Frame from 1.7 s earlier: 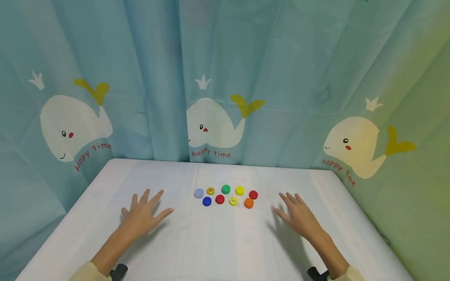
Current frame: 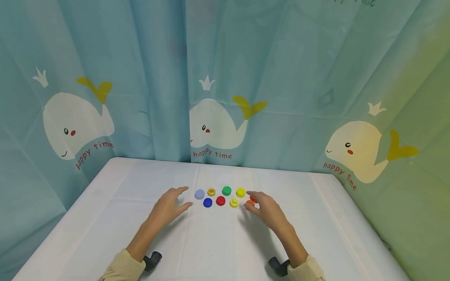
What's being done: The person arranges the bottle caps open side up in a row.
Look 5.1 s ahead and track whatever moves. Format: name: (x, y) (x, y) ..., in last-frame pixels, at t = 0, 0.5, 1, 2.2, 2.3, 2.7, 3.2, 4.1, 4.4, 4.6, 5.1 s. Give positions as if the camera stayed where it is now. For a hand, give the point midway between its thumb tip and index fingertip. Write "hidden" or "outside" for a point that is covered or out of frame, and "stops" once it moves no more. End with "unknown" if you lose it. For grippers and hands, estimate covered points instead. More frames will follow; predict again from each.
left hand: (189, 197) (193, 195) (195, 197) (201, 201) (202, 201) (203, 203) (203, 204) (204, 204) (205, 202) (206, 197) (208, 194)
right hand: (246, 201) (238, 202) (232, 201) (213, 204) (213, 203) (210, 203) (209, 204) (207, 206) (209, 205) (209, 201) (208, 198)

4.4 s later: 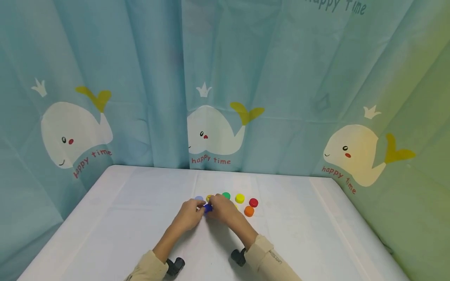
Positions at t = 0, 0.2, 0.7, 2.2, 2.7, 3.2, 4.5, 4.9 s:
dark blue bottle cap: (207, 208) (208, 205) (206, 201) (210, 205) (206, 212) (206, 216) (205, 229) (206, 230)
left hand: (204, 208) (205, 203) (207, 200) (208, 204) (205, 213) (205, 219) (203, 226) (202, 217)
right hand: (208, 211) (208, 207) (206, 204) (211, 208) (208, 216) (207, 221) (208, 232) (209, 227)

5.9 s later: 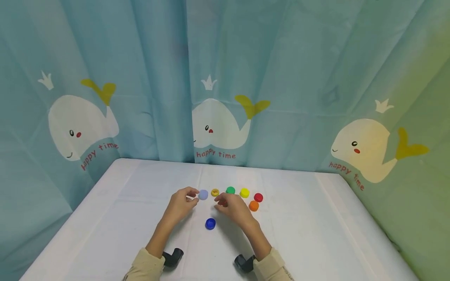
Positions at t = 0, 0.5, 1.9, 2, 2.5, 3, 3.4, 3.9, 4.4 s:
right hand: (214, 205) (213, 204) (209, 197) (208, 197) (206, 196) stops

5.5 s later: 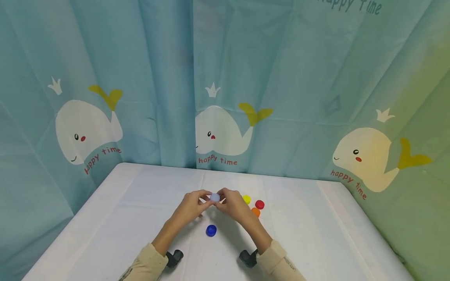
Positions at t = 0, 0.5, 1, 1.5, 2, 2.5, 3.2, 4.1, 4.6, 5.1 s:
light blue bottle cap: (214, 198) (217, 198) (219, 197) (220, 197) (221, 199) (223, 202) (224, 205) (225, 210) (225, 217) (224, 222)
left hand: (213, 199) (215, 199) (218, 198) (219, 198) (220, 200) (223, 202) (222, 203) (223, 211) (224, 218) (223, 226)
right hand: (214, 201) (216, 201) (218, 200) (222, 198) (223, 200) (224, 203) (225, 207) (224, 212) (226, 221) (226, 228)

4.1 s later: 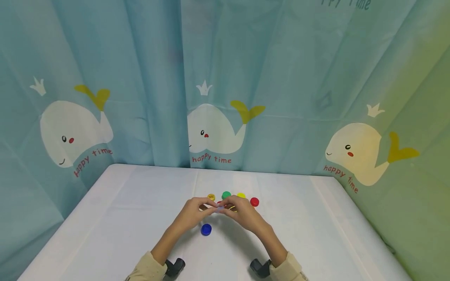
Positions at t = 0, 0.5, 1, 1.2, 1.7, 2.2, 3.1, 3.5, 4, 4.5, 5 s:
light blue bottle cap: (219, 209) (220, 215) (219, 221) (219, 223) (218, 227) stops
left hand: (217, 210) (218, 217) (218, 225) (218, 228) (218, 233) (216, 228) (207, 201) (205, 192) (206, 195) stops
right hand: (218, 211) (221, 219) (221, 226) (221, 229) (219, 233) (219, 232) (225, 203) (220, 195) (215, 192) (212, 196) (211, 199)

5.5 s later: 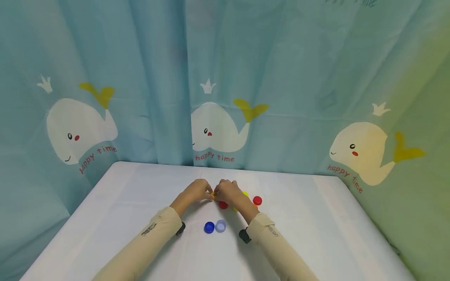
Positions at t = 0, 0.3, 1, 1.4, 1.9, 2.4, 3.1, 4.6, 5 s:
golden yellow bottle cap: (213, 196) (215, 191) (221, 193) (220, 195) (221, 199) (224, 202) (226, 207) (233, 222) (233, 225)
left hand: (212, 197) (213, 194) (219, 195) (219, 194) (221, 201) (223, 204) (224, 208) (227, 225) (226, 229)
right hand: (214, 197) (214, 195) (220, 196) (219, 197) (222, 201) (225, 205) (227, 212) (236, 227) (236, 229)

